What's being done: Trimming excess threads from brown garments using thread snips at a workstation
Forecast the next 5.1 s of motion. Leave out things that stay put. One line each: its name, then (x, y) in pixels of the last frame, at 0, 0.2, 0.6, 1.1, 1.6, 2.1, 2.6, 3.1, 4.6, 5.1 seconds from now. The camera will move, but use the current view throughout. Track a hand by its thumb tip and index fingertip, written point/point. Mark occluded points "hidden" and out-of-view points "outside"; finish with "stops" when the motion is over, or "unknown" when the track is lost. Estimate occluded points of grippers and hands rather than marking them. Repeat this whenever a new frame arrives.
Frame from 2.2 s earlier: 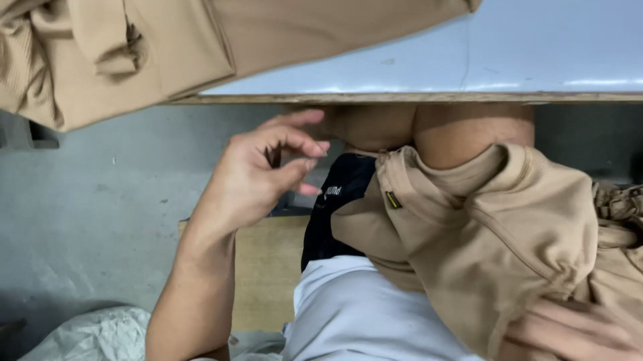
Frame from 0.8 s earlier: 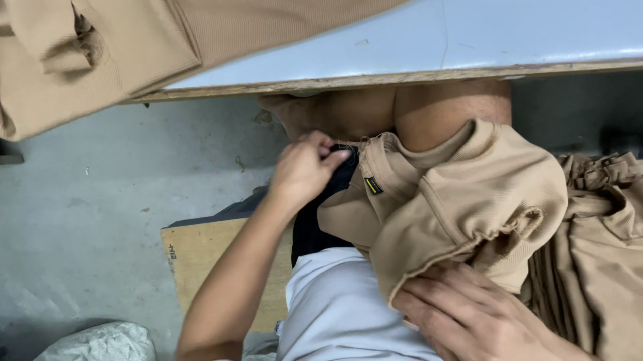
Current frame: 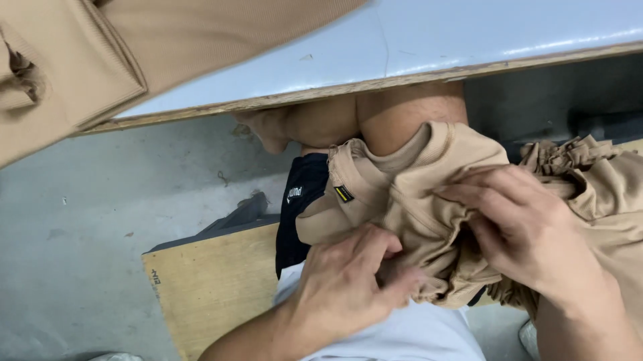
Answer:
brown garment with black label: (412, 211) (427, 220) (452, 213) (465, 192) (462, 191) (457, 200) (421, 207) (447, 210) (456, 204) (458, 204)
blue-handled thread snips: hidden hidden hidden (331, 244) (353, 261) (373, 276) (391, 290) (430, 147) (469, 159) (465, 159)
left hand: (420, 280)/(387, 248) (363, 200)/(357, 204) (421, 170)/(407, 164) (431, 279)/(445, 256) (342, 237)/(332, 236) (382, 159)/(386, 145) (417, 305)/(410, 297) (447, 149)/(439, 127) (469, 182)/(463, 129) (466, 181)/(462, 129)
right hand: (467, 211)/(447, 189) (504, 201)/(493, 189) (496, 198)/(477, 163) (570, 117)/(573, 121) outside/(623, 104) (607, 176)/(596, 164) (496, 179)/(502, 163) (497, 162)/(498, 151) (485, 150)/(493, 131) (483, 153)/(494, 135)

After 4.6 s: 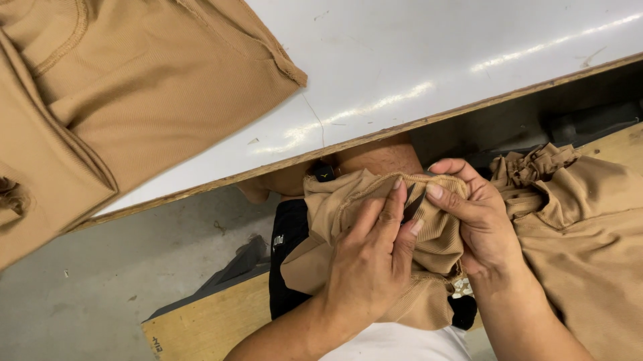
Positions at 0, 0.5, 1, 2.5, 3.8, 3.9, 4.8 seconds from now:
brown garment with black label: (412, 246) (414, 245) (415, 246) (421, 255) (422, 263) stops
blue-handled thread snips: (410, 207) (408, 206) (407, 203) (415, 211) (412, 227) stops
left hand: (415, 227)/(399, 181) (414, 225)/(399, 180) (413, 223)/(398, 179) (425, 221)/(405, 179) (418, 237)/(409, 197) (418, 237)/(409, 197) (417, 235)/(407, 192)
right hand: (432, 189)/(437, 170) (431, 192)/(439, 173) (430, 191)/(437, 176) (426, 204)/(434, 183) (436, 193)/(430, 197) stops

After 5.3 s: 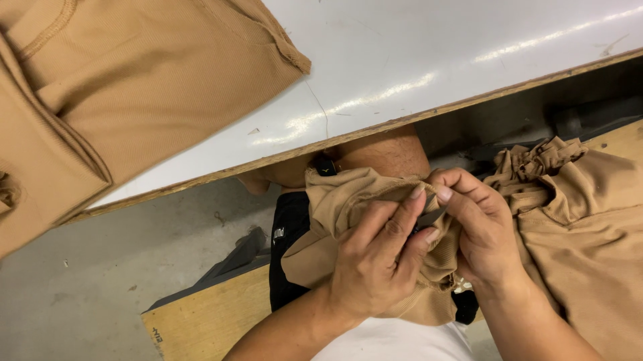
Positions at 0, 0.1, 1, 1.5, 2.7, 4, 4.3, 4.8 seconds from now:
brown garment with black label: (430, 261) (433, 262) (438, 267) (438, 265) (437, 270) (397, 253) (429, 261) (426, 261)
blue-handled thread snips: (423, 222) (427, 223) (426, 242) (420, 242) (421, 238) (326, 192) (420, 227) (417, 220)
left hand: (431, 232)/(418, 192) (435, 231)/(423, 192) (440, 246)/(433, 206) (436, 244)/(429, 203) (436, 242)/(425, 201) (360, 193)/(336, 164) (424, 246)/(411, 198) (424, 236)/(404, 191)
right hand: (440, 191)/(434, 194) (443, 194)/(437, 198) (457, 200)/(452, 210) (454, 196)/(446, 204) (461, 214)/(440, 200) (437, 207)/(430, 187) (440, 209)/(424, 185) (443, 207)/(422, 184)

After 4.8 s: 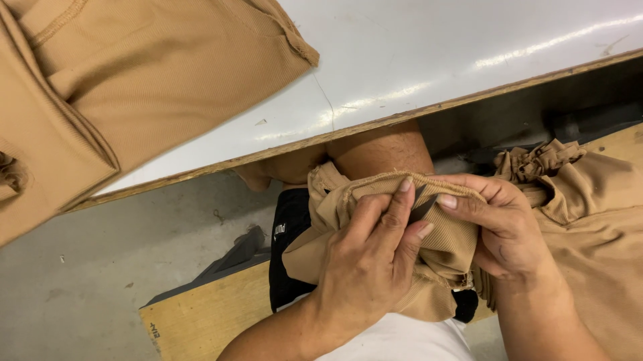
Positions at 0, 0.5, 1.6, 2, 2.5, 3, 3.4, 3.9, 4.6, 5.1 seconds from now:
brown garment with black label: (427, 253) (425, 252) (424, 251) (424, 252) (423, 253) (425, 252) (404, 249) (387, 247) (412, 261) (395, 255)
blue-handled thread snips: (419, 211) (417, 207) (416, 205) (414, 208) (416, 208) (418, 206) (378, 193) (291, 189) (383, 226) (332, 190)
left hand: (425, 227)/(407, 181) (423, 222)/(406, 178) (421, 220)/(405, 176) (417, 225)/(402, 181) (421, 223)/(404, 182) (428, 219)/(406, 177) (374, 216)/(372, 167) (332, 191)/(316, 178) (404, 216)/(390, 190) (361, 182)/(357, 206)
right hand: (444, 201)/(424, 179) (440, 206)/(431, 185) (437, 206)/(428, 183) (439, 203)/(429, 180) (441, 204)/(433, 182) (436, 206)/(428, 185) (437, 201)/(426, 183) (444, 195)/(432, 183) (418, 212)/(414, 191) (415, 205)/(406, 190)

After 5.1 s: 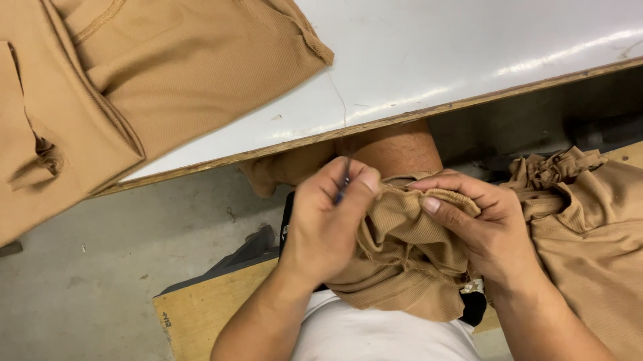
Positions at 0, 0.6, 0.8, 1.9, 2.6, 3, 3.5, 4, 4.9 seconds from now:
blue-handled thread snips: (343, 185) (371, 183) (367, 186) (396, 195) (376, 172) (384, 169) (337, 191) (373, 210) (360, 205)
left hand: (371, 177)/(367, 201) (404, 185)/(405, 150) (398, 186)/(400, 151) (392, 180)/(401, 176) (388, 164)/(391, 151) (363, 162)/(386, 147) (382, 164)/(382, 150) (394, 198)/(394, 182) (392, 193)/(385, 178)
right hand: (425, 203)/(416, 189) (434, 196)/(419, 185) (432, 193)/(417, 184) (428, 185)/(417, 186) (431, 174)/(420, 182) (425, 180)/(416, 184) (427, 187)/(422, 178) (407, 199)/(409, 187) (410, 195)/(408, 184)

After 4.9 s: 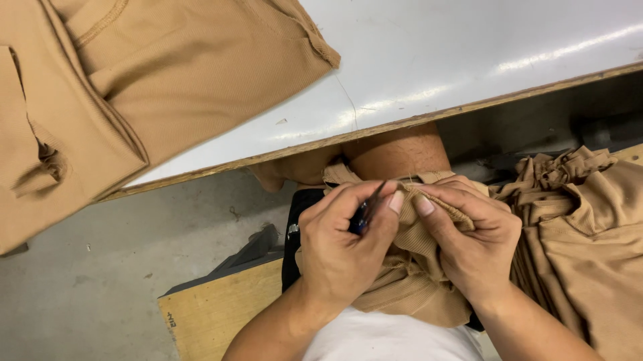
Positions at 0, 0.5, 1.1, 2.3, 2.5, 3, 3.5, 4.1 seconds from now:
brown garment with black label: (407, 259) (408, 261) (414, 260) (410, 268) (410, 267) (409, 269) (412, 245) (409, 227)
blue-handled thread snips: (365, 212) (364, 211) (393, 218) (359, 211) (332, 209) (345, 218) (322, 177) (296, 155)
left hand: (398, 199)/(391, 183) (393, 192)/(390, 188) (379, 204)/(392, 193) (385, 209)/(382, 226) (370, 212)/(368, 230) (382, 218)/(377, 240) (358, 176)/(359, 188) (330, 143)/(337, 153)
right hand: (416, 200)/(414, 189) (418, 201)/(414, 190) (416, 202)/(413, 197) (386, 204)/(389, 194) (370, 227)/(365, 209) (374, 223)/(383, 239) (410, 171)/(425, 126) (403, 229)/(393, 221)

